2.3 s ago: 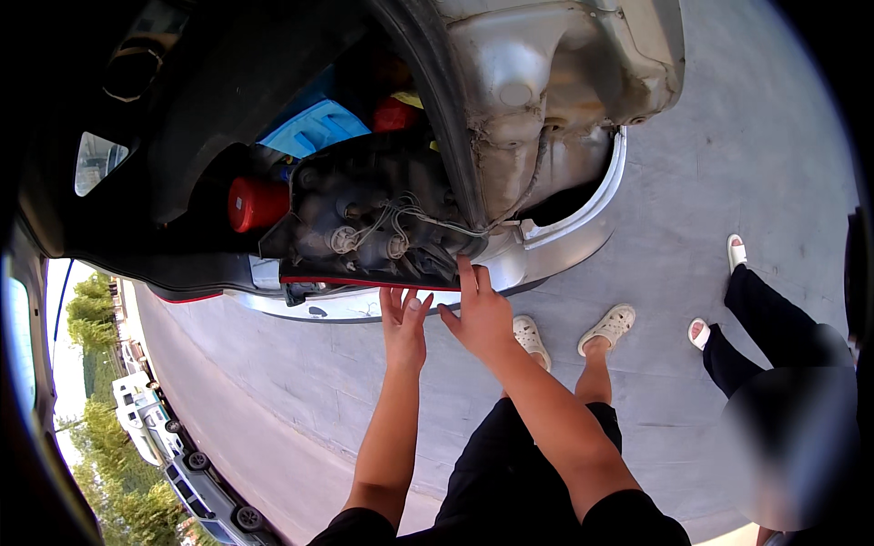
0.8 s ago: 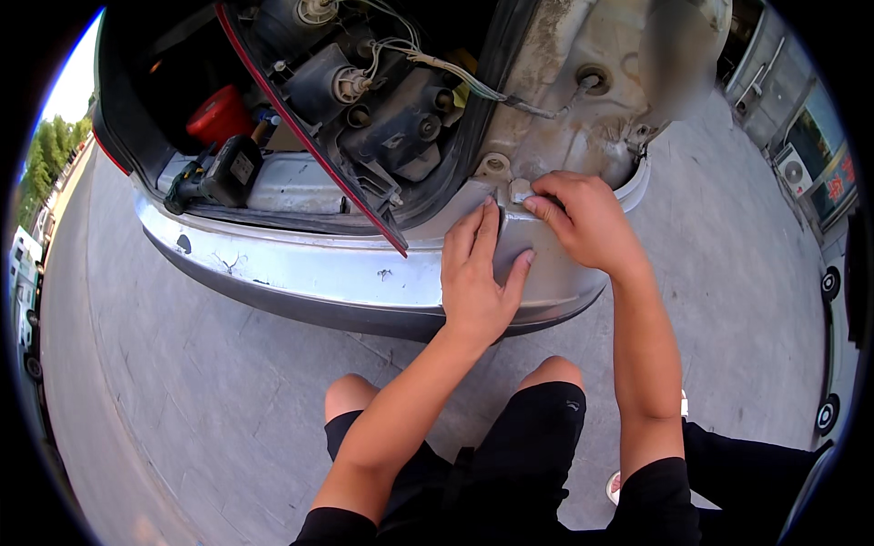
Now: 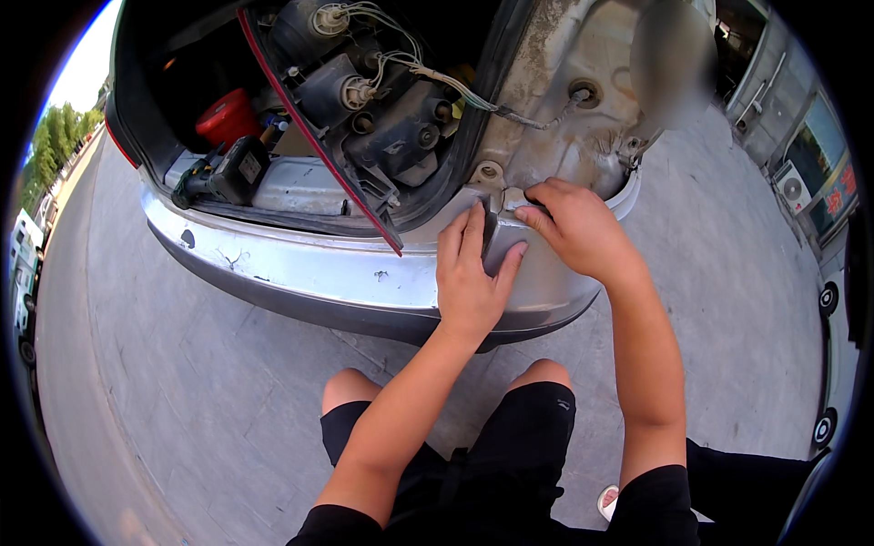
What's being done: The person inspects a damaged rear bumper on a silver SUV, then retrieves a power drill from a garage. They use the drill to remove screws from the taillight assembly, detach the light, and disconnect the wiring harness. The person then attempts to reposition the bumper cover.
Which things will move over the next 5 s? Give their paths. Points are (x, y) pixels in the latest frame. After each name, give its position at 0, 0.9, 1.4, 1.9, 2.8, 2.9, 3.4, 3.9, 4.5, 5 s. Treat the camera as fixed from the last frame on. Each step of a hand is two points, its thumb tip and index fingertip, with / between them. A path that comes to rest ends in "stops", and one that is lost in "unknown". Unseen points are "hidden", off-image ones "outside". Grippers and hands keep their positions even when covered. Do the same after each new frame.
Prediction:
silver rear bumper cover: (389, 284) (394, 283) (393, 283) (384, 285) (421, 287) (419, 289) (428, 296) (430, 290) (435, 291) (413, 285)
left hand: (516, 247)/(484, 206) (515, 246)/(485, 204) (523, 250)/(486, 203) (520, 251)/(484, 207) (521, 247)/(505, 197) (517, 245)/(499, 198) (502, 240)/(487, 198) (499, 240)/(486, 200) (514, 247)/(474, 207) (518, 250)/(483, 203)
right hand: (524, 211)/(537, 206) (521, 211)/(534, 204) (512, 208)/(527, 186) (510, 196)/(539, 180) (613, 227)/(618, 204) (638, 219)/(643, 200) (643, 203)/(652, 187) (630, 188)/(641, 173) (596, 210)/(603, 196) (540, 197)/(557, 217)

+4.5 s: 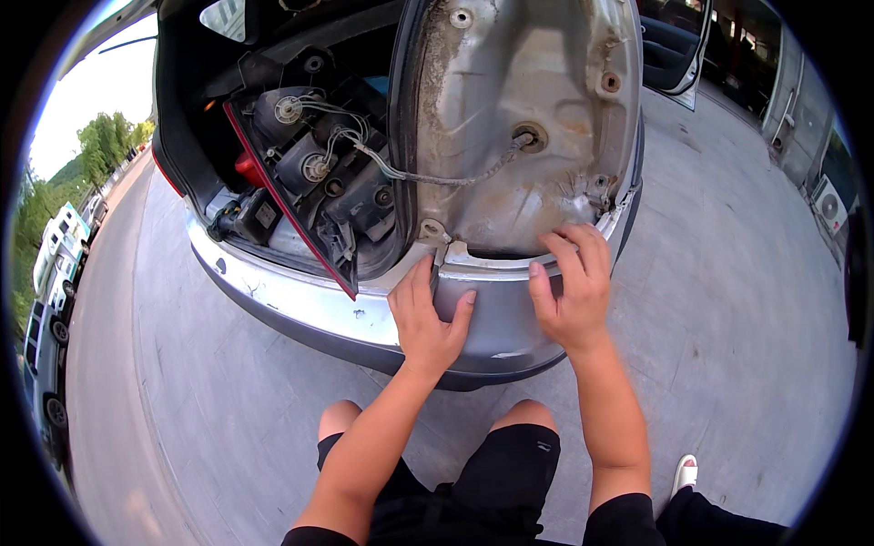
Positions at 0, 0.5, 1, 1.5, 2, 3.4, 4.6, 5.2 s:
right hand: (546, 258)/(556, 243) (491, 247)/(510, 267) (493, 243)/(513, 262) (498, 235)/(521, 252) (498, 229)/(522, 246) (483, 238)/(501, 255) (483, 245)/(500, 264) (507, 248)/(524, 264)

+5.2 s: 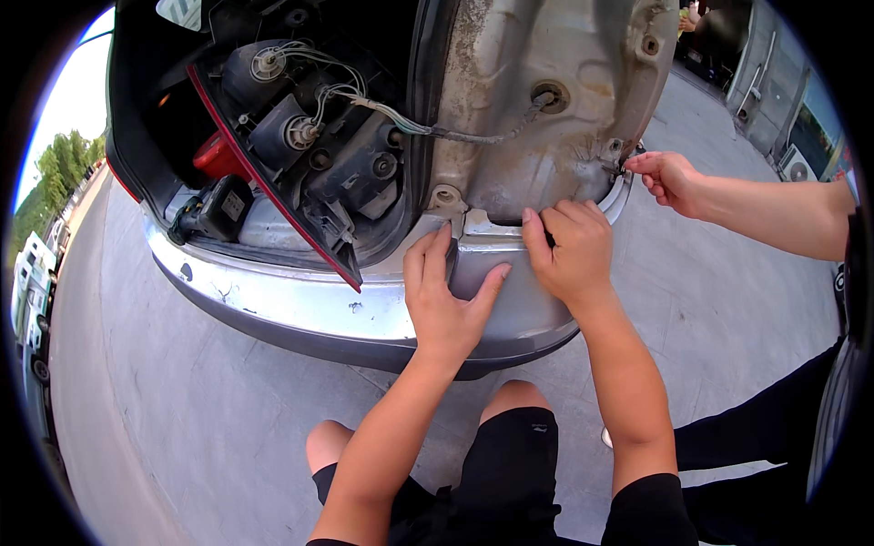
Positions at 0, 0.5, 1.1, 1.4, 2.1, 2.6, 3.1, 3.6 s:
right hand: (528, 217)/(545, 234) (524, 208)/(544, 234) (530, 199)/(547, 222) (545, 206)/(564, 224) (562, 206)/(583, 232) (542, 200)/(557, 222) (532, 204)/(547, 217) (514, 198)/(531, 223)

